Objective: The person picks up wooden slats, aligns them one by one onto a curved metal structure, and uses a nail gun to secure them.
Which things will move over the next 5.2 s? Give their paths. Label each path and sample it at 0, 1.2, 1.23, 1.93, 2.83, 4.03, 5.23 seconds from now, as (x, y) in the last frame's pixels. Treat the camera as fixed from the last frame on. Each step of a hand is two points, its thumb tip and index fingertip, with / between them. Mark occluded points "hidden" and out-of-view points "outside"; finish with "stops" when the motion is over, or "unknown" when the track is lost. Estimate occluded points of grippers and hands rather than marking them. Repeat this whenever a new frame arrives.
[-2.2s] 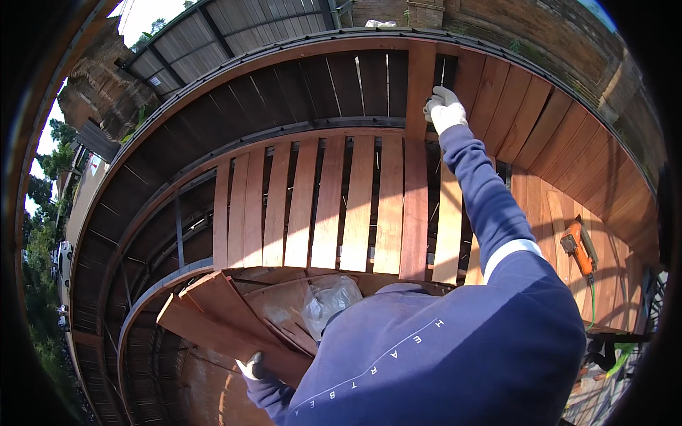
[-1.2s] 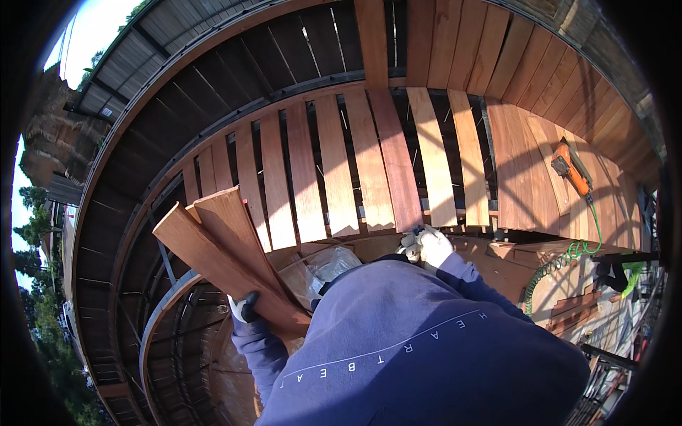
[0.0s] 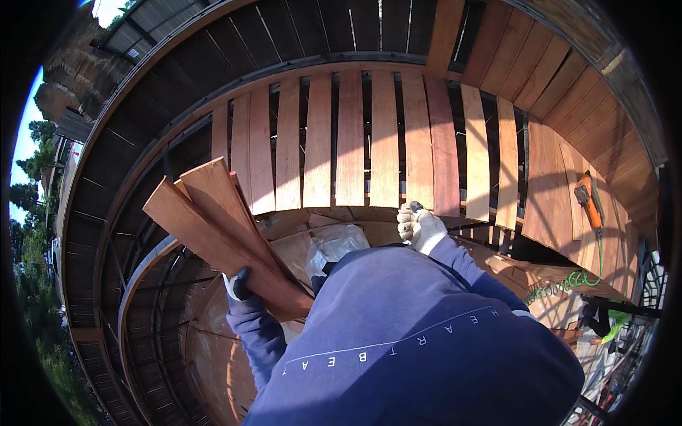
bundle of wooden slats: (224, 236) (258, 378) (261, 380) (242, 373) (156, 331) hidden hidden
wooden slat: hidden hidden hidden hidden (86, 312) (67, 240) (117, 232)
left hand: (242, 272)/(234, 250) (245, 420)/(223, 396) (249, 423)/(227, 401) (224, 407)/(207, 387) (145, 352)/(142, 336) unknown
right hand: (410, 204)/(415, 213) (382, 179)/(368, 180) (383, 173)/(368, 173) (307, 255)/(278, 249) (153, 285)/(153, 284) (137, 232)/(140, 218) (198, 200)/(197, 177)

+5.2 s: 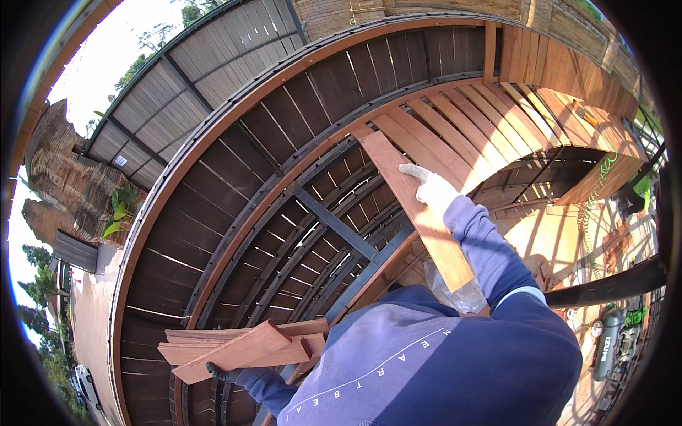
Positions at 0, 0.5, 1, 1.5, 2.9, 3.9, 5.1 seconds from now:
wooden slat: (417, 208) (372, 190) (367, 176) (383, 191) stops
wooden slat: hidden hidden hidden hidden (358, 162) (445, 154) (351, 194)
right hand: (415, 197)/(401, 177) (363, 188)/(363, 157) (366, 183)/(366, 159) (339, 200)/(334, 177) (380, 251)/(358, 212) (452, 153)/(451, 122) (363, 216)/(351, 192)

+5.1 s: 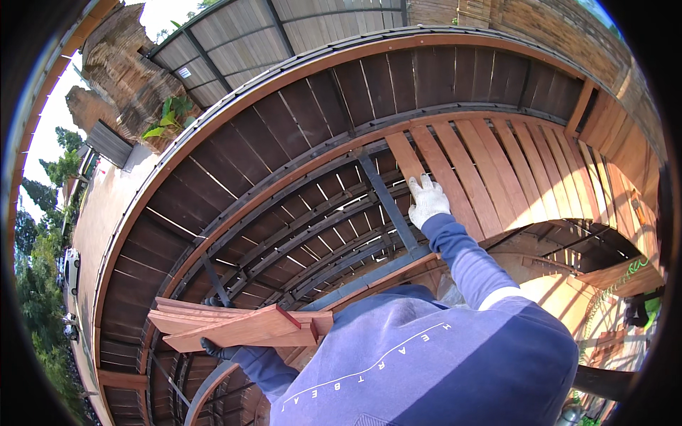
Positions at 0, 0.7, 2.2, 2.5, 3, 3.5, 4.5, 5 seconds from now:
bundle of wooden slats: hidden hidden hidden hidden (246, 271) (253, 270) (254, 283) (250, 277)
wooden slat: (416, 181) (425, 194) (428, 192) stops
dark reddish wooden slat: hidden hidden hidden hidden hidden hidden (421, 187) (402, 190)
right hand: (417, 206)/(415, 179) (400, 272)/(399, 264) (444, 255)/(439, 262) (393, 286)/(379, 282) (314, 303)/(297, 281) (317, 310)/(297, 288) (444, 285)/(427, 262) (441, 268)/(454, 239)

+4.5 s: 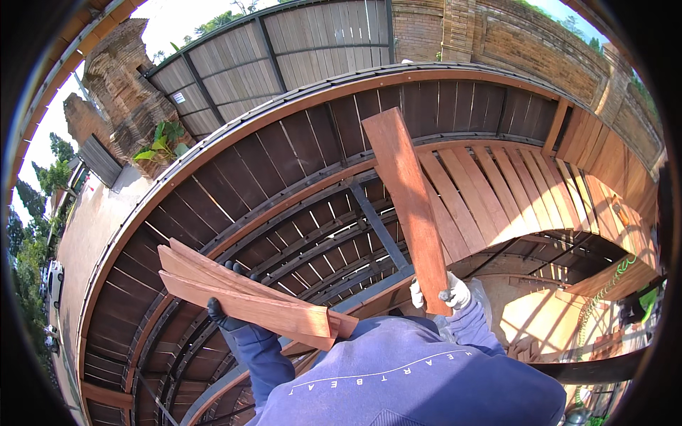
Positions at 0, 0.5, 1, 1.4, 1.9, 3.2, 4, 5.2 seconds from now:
bundle of wooden slats: (254, 298) (252, 291) (253, 301) (248, 306) (249, 304) (256, 299) (256, 294) (289, 259)
dark reddish wooden slat: (410, 208) (393, 213) (394, 219) stops
left hand: (210, 303)/(216, 267) (212, 295)/(221, 258) (213, 303)/(219, 267) (208, 309)/(213, 275) (207, 303)/(214, 273) (215, 293)/(224, 263) (215, 288)/(225, 257) (266, 251)/(271, 215)
right hand: (436, 293)/(418, 275) (431, 283)/(442, 253) (416, 267)/(426, 240) (403, 257)/(414, 231) (431, 270)/(441, 254) (419, 281)/(421, 280) (421, 278)/(419, 284) (369, 294)/(366, 248)

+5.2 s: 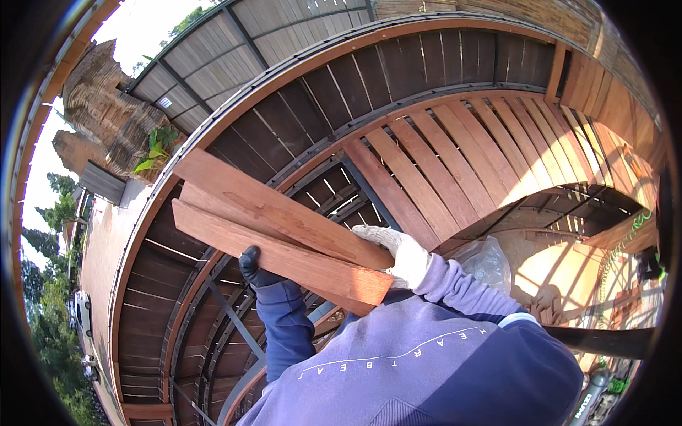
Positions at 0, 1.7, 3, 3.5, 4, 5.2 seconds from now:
bundle of wooden slats: (279, 256) (249, 259) (249, 262) (251, 260) (250, 257) (386, 202)
wooden slat: (282, 211) (363, 200) (371, 209) (370, 207) (365, 204) (365, 204)
left hand: (251, 254)/(254, 212) (225, 259)/(232, 230) (226, 258)/(233, 230) (227, 257)/(235, 228) (226, 252)/(236, 224) (250, 241)/(255, 220)
right hand: (367, 281)/(359, 230) (385, 249)/(395, 223) (416, 269)/(412, 265) (413, 266)/(410, 267) (415, 271)/(414, 271) (381, 288)/(402, 248)

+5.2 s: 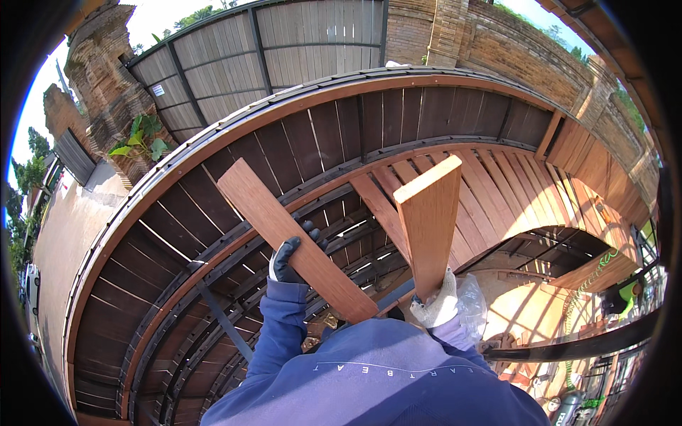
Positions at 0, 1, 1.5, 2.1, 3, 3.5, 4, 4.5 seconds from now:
bundle of wooden slats: (429, 224) (305, 223) (344, 235) (403, 283) (243, 239) (253, 235) (262, 236) (270, 237)
wooden slat: (296, 241) (327, 216) (335, 152) (442, 229) (387, 248) (374, 244) stops
left hand: (295, 242)/(296, 222) (310, 267)/(322, 234) (337, 291)/(347, 259) (355, 294)/(380, 268) (248, 256)/(249, 229) (262, 259)/(264, 233) (269, 261)/(269, 236) (277, 261)/(278, 237)
right hand: (416, 302)/(440, 265) (372, 296)/(373, 254) (379, 280)/(374, 234) (502, 223)/(513, 204) (435, 298)/(432, 289) (417, 286)/(420, 279) (426, 304)/(426, 291) (418, 308)/(413, 305)

